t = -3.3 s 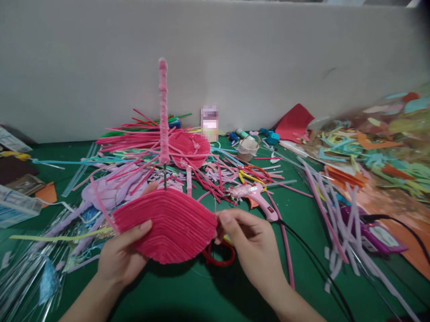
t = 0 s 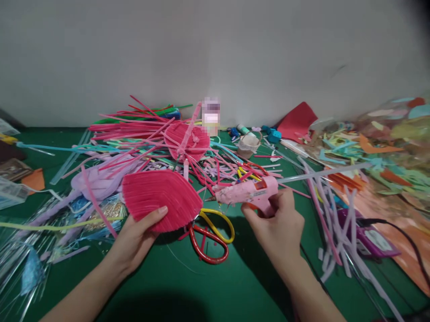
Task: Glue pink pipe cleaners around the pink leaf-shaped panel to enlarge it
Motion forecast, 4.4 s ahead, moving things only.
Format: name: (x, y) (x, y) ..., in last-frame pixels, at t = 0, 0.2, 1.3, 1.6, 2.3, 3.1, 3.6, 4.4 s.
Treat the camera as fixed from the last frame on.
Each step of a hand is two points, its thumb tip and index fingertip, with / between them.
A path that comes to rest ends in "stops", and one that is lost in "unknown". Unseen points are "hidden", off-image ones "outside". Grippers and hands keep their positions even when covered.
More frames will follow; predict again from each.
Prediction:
pink leaf-shaped panel on wire frame with handle: (163, 200) (162, 200) (163, 201) (163, 201) (167, 208) (167, 208) (169, 211) (170, 213)
pink hot glue gun: (254, 192) (251, 194) (251, 195) (251, 195) (243, 205) stops
left hand: (168, 206)/(163, 189) (168, 205)/(165, 189) (169, 206)/(165, 190) (169, 207)/(165, 190) (165, 200)/(162, 196) (167, 201)/(163, 197) (168, 203)/(165, 200) (170, 204)/(166, 202)
right hand: (248, 202)/(268, 205) (246, 203)/(266, 206) (248, 203)/(265, 208) (248, 202)/(267, 209) (242, 209)/(262, 215) (245, 209)/(261, 214) stops

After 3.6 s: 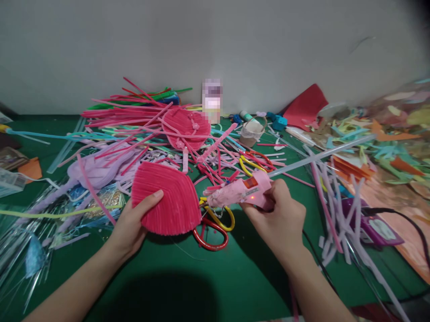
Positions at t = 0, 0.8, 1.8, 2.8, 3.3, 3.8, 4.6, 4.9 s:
pink leaf-shaped panel on wire frame with handle: (167, 199) (168, 201) (159, 191) (156, 220) (158, 223) (158, 223) (180, 224) (184, 218)
pink hot glue gun: (246, 192) (246, 192) (252, 176) (243, 194) stops
deep pink pipe cleaner: hidden hidden hidden hidden hidden outside (285, 270) (266, 259)
left hand: (165, 192)/(163, 188) (167, 193)/(163, 190) (139, 177)/(154, 173) (149, 185)/(163, 192) (151, 182)/(159, 200) (154, 186)/(165, 193) (166, 183)/(173, 195) (157, 201)/(164, 198)
right hand: (246, 197)/(262, 201) (247, 196)/(263, 202) (250, 180)/(259, 187) (146, 92)/(151, 84) (139, 102)/(144, 96) outside/(167, 0) (264, 263)/(247, 241) (258, 238)/(249, 234)

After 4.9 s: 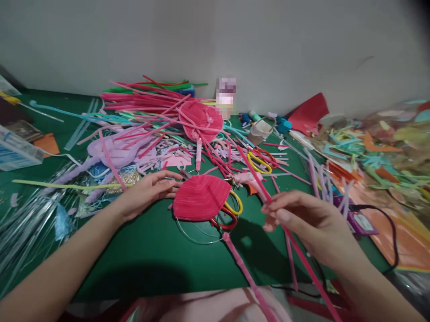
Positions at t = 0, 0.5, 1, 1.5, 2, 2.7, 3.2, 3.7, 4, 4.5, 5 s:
pink hot glue gun: (253, 181) (253, 181) (253, 181) (253, 181) (253, 181) (253, 181) (253, 181) (287, 175) (260, 200) (252, 204) (252, 204)
deep pink pipe cleaner: (282, 225) (240, 225) (234, 223) (234, 223) (238, 224) (228, 221) stops
left hand: (178, 181)/(182, 180) (178, 187)/(181, 186) (179, 196)/(183, 183) (181, 215)/(186, 185) (182, 215)/(186, 184) stops
right hand: (275, 210)/(267, 208) (231, 225)/(221, 225) (226, 223)/(218, 222) (225, 223)/(218, 223) (226, 224)/(218, 222) (254, 193)/(260, 189) (249, 187)/(260, 185) (276, 184)/(298, 181) (260, 209)/(277, 204) (253, 213)/(266, 207) (254, 213)/(267, 207)

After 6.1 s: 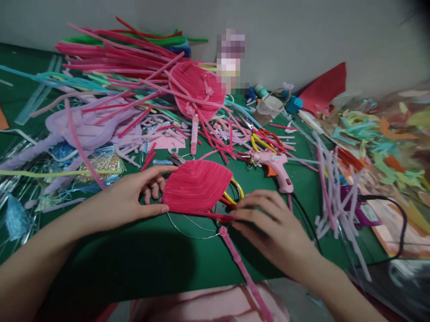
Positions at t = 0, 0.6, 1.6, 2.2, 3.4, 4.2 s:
deep pink pipe cleaner: (228, 217) (230, 208) stops
right hand: (240, 219)/(236, 213) (231, 216)/(220, 212) (215, 228)/(200, 213) (214, 231)/(206, 216) (218, 226)/(213, 212) (218, 226)/(213, 212)

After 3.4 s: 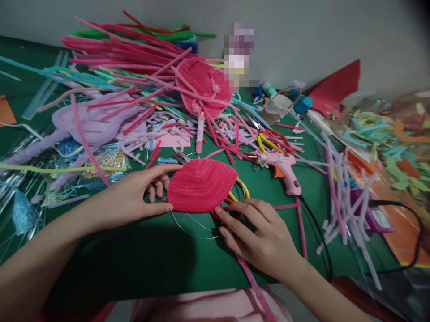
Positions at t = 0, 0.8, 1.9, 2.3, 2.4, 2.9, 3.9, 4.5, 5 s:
pink leaf-shaped panel on wire frame with handle: (201, 186) (201, 186) (200, 184) (208, 177) (210, 175) (203, 160) (199, 159) stops
deep pink pipe cleaner: (234, 208) (235, 209) (232, 207) (240, 204) (241, 202) (234, 196) (226, 203) (223, 199) (226, 197)
left hand: (179, 204)/(182, 170) (177, 205)/(183, 170) (171, 202)/(184, 170) (194, 190)/(191, 171) (201, 186)/(192, 169) (187, 170)/(179, 152) (192, 184)/(190, 176) (185, 174)/(189, 173) (202, 194)/(196, 173)
right hand: (223, 227)/(218, 213) (222, 227)/(217, 212) (220, 232)/(214, 210) (223, 230)/(217, 205) (221, 231)/(217, 203) (251, 205)/(253, 185) (237, 186)/(243, 163) (228, 196)/(244, 157) (223, 193)/(245, 159)

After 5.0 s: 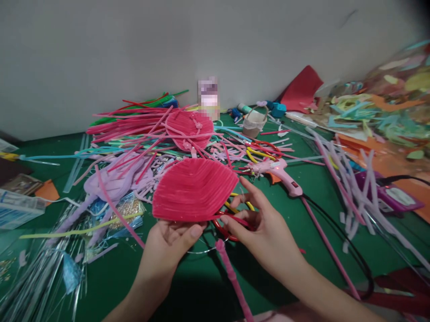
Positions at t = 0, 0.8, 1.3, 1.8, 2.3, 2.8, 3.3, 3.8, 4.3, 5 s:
pink leaf-shaped panel on wire frame with handle: (194, 191) (193, 191) (194, 191) (198, 181) (197, 179) (197, 182) (198, 184) (199, 184) (189, 180) (182, 177)
pink hot glue gun: (276, 172) (276, 172) (276, 172) (276, 172) (276, 172) (276, 172) (276, 172) (276, 172) (272, 170) (273, 180)
deep pink pipe cleaner: (227, 218) (227, 226) (222, 229) (219, 227) (217, 227) (213, 236) (214, 239) (215, 240) (210, 237) (206, 228)
left hand: (203, 222)/(198, 203) (201, 218)/(196, 214) (194, 213)/(190, 207) (194, 210)/(194, 210) (188, 209)/(182, 196) (192, 207)/(191, 210) (192, 209)/(191, 214) (193, 208)/(193, 213) (185, 204)/(185, 210) (182, 200)/(180, 203)
right hand: (223, 215)/(236, 179) (218, 219)/(232, 188) (229, 205)/(230, 197) (232, 200)/(234, 200) (230, 201)/(235, 202) (226, 209)/(228, 213) (225, 213)/(227, 222) (226, 217)/(225, 222) (266, 180)/(286, 175) (260, 188)/(273, 188)

